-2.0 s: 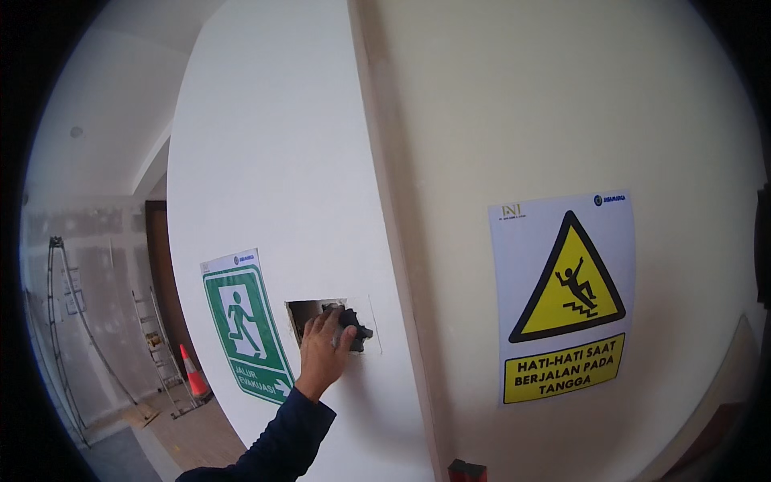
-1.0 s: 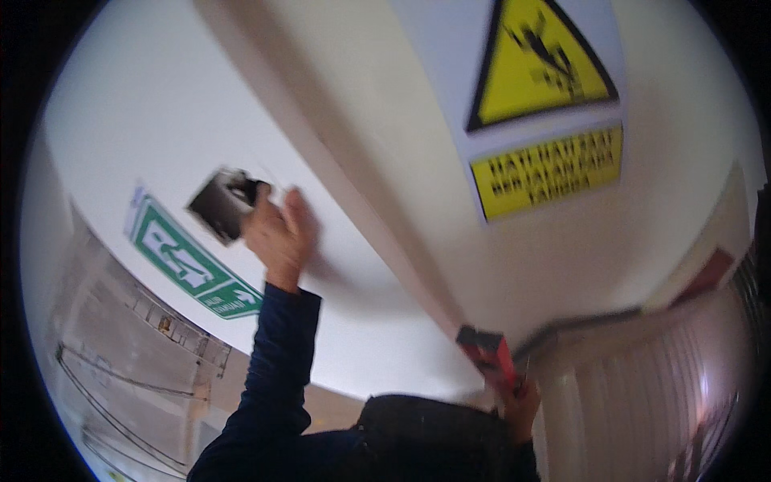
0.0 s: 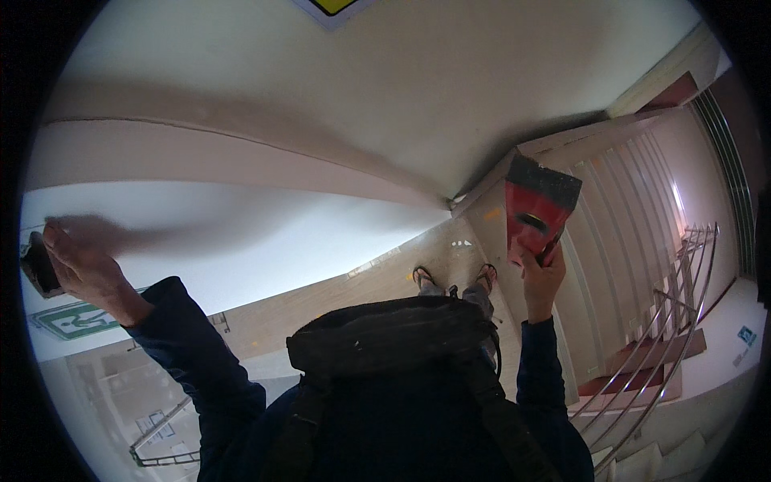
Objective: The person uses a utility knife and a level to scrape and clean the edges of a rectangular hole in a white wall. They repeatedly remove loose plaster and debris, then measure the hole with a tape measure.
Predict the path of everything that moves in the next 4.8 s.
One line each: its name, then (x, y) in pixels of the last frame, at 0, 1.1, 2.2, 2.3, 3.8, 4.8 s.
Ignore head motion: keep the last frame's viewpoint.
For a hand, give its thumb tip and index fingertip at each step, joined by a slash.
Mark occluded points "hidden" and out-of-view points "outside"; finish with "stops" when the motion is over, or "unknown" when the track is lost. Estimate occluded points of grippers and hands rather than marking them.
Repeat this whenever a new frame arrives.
red spirit level: (535, 222) (307, 264) (156, 281) (156, 280) (156, 276) (167, 298)
red utility knife: (552, 249) hidden hidden hidden hidden (96, 164)
left hand: (54, 243)/(51, 215) (249, 326)/(230, 284) (158, 284)/(131, 249) (158, 284)/(131, 248) (156, 277)/(129, 246) (167, 294)/(136, 268)
right hand: (519, 248)/(532, 235) (359, 270)/(368, 239) unknown

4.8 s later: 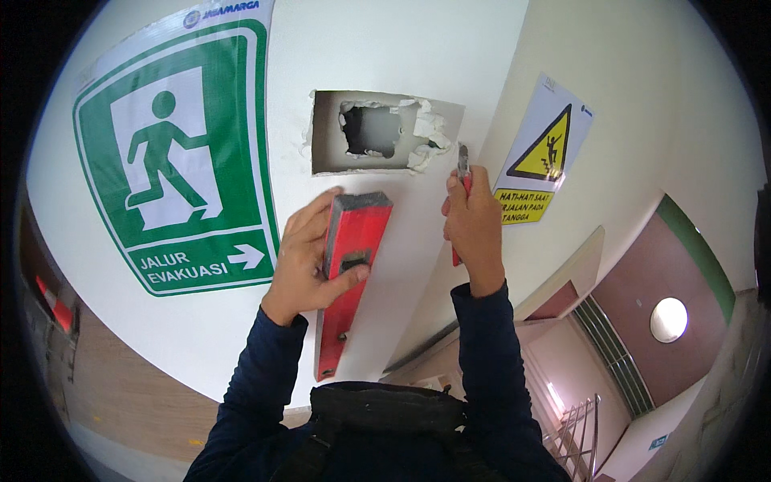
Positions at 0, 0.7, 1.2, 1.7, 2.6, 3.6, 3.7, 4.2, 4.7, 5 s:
red spirit level: (349, 275) (346, 300) (351, 288) (355, 287) (357, 280) (353, 282) stops
red utility knife: (463, 186) (454, 194) (447, 205) (441, 195) (451, 187) (459, 186) (459, 185) (470, 186) (479, 196) (459, 169)
left hand: (364, 271)/(362, 230) (360, 306)/(357, 271) (364, 291)/(359, 256) stops
right hand: (453, 179)/(458, 182) (444, 196)/(454, 193) (439, 204)/(447, 202) (441, 199)/(454, 199) (456, 188)/(465, 185) (469, 187)/(472, 184) (469, 188)/(472, 185) (477, 189)/(483, 186) (465, 197)/(471, 187) (432, 172)/(452, 162)

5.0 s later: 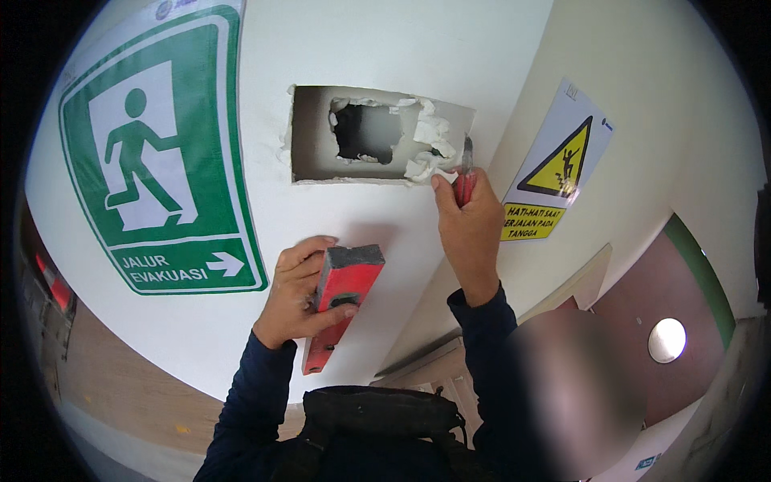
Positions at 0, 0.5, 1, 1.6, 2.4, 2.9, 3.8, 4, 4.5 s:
red utility knife: (464, 181) (490, 171) (485, 163) (480, 183) (492, 165) (489, 163) (455, 212) (452, 215) (442, 211)
right hand: (434, 183)/(457, 172) (472, 174)/(477, 176) (472, 161)/(481, 165) (466, 181)/(479, 186) (477, 162)/(489, 169) (471, 165)/(486, 170) (443, 211)/(456, 212) (439, 218)/(452, 218) (444, 218)/(457, 215)

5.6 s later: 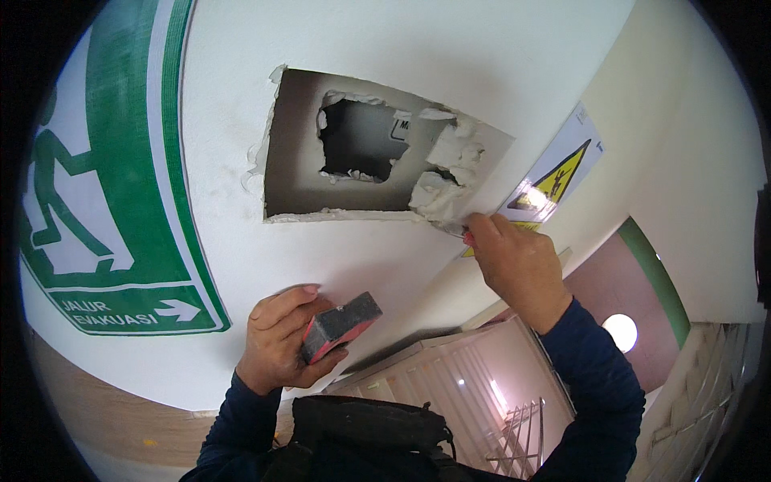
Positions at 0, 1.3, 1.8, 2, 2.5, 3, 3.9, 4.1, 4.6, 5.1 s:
red spirit level: (335, 335) (339, 333) (338, 333) (337, 332) (342, 325) (345, 324) (336, 328) (333, 327) (331, 322) (435, 326)
red utility knife: (466, 236) (497, 197) (472, 221) (487, 246) (491, 146) (498, 154) (521, 159) (522, 159) (572, 221) (443, 345)
left hand: (340, 343)/(331, 316) (342, 340)/(338, 308) (341, 345)/(336, 310) (343, 344)/(338, 310) (348, 339)/(340, 310) (349, 337)/(341, 310) (343, 338)/(334, 316) (345, 339)/(335, 316) (339, 338)/(327, 310) (456, 353)/(453, 311)
right hand: (474, 238)/(480, 233) (479, 190)/(481, 191) (455, 217)/(463, 213) (473, 240)/(484, 229) (505, 155)/(516, 152) (504, 156)/(516, 151) (525, 163)/(530, 155) (522, 162)/(529, 157) (541, 229)/(542, 213) (410, 352)/(413, 335)

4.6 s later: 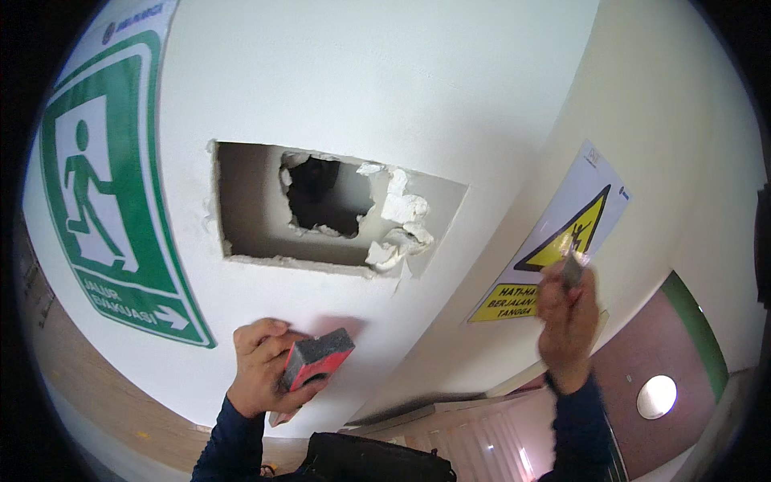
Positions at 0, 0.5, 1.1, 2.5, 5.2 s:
red spirit level: (312, 365) (411, 387) (429, 416) (403, 407) (426, 455)
red utility knife: (572, 280) (426, 408) (454, 424) (428, 413) (431, 479)
left hand: (318, 382)/(308, 353) (421, 418)/(420, 373) (443, 196)/(398, 175) (430, 174)/(412, 183) (342, 193)/(332, 165)
right hand: (534, 290)/(539, 271) (389, 409)/(396, 394) (414, 428)/(425, 425) (395, 422)/(406, 417) (414, 472)/(424, 463)

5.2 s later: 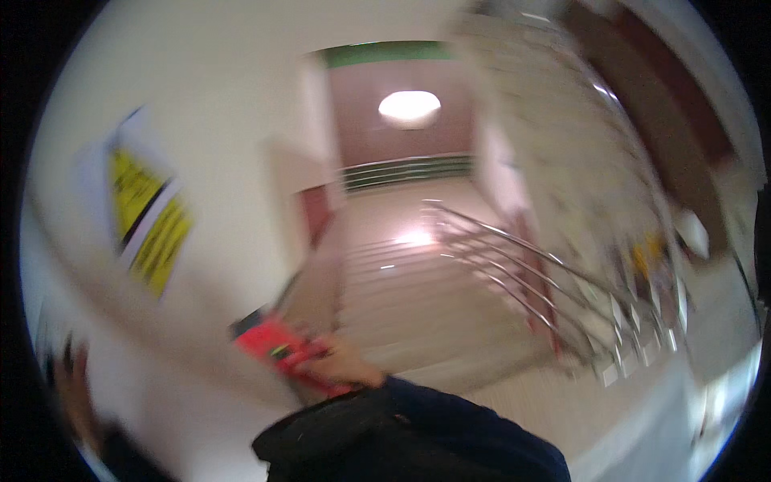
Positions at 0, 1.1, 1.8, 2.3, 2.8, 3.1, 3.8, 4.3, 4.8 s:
red spirit level: (287, 352) (240, 387) (217, 394) outside outside outside (236, 454) (224, 431) (223, 431)
red utility knife: (316, 352) (249, 367) (227, 372) hidden hidden hidden (106, 278) (102, 287) (112, 289)
left hand: (82, 349)/(71, 349) (111, 327)/(94, 315) (201, 409)/(164, 398) outside outside outside (211, 463)/(240, 457) (204, 444)/(224, 434) (206, 449)/(225, 434)
right hand: (299, 365)/(298, 354) (252, 396)/(245, 385) (233, 404)/(225, 392) (166, 451)/(178, 452) unknown

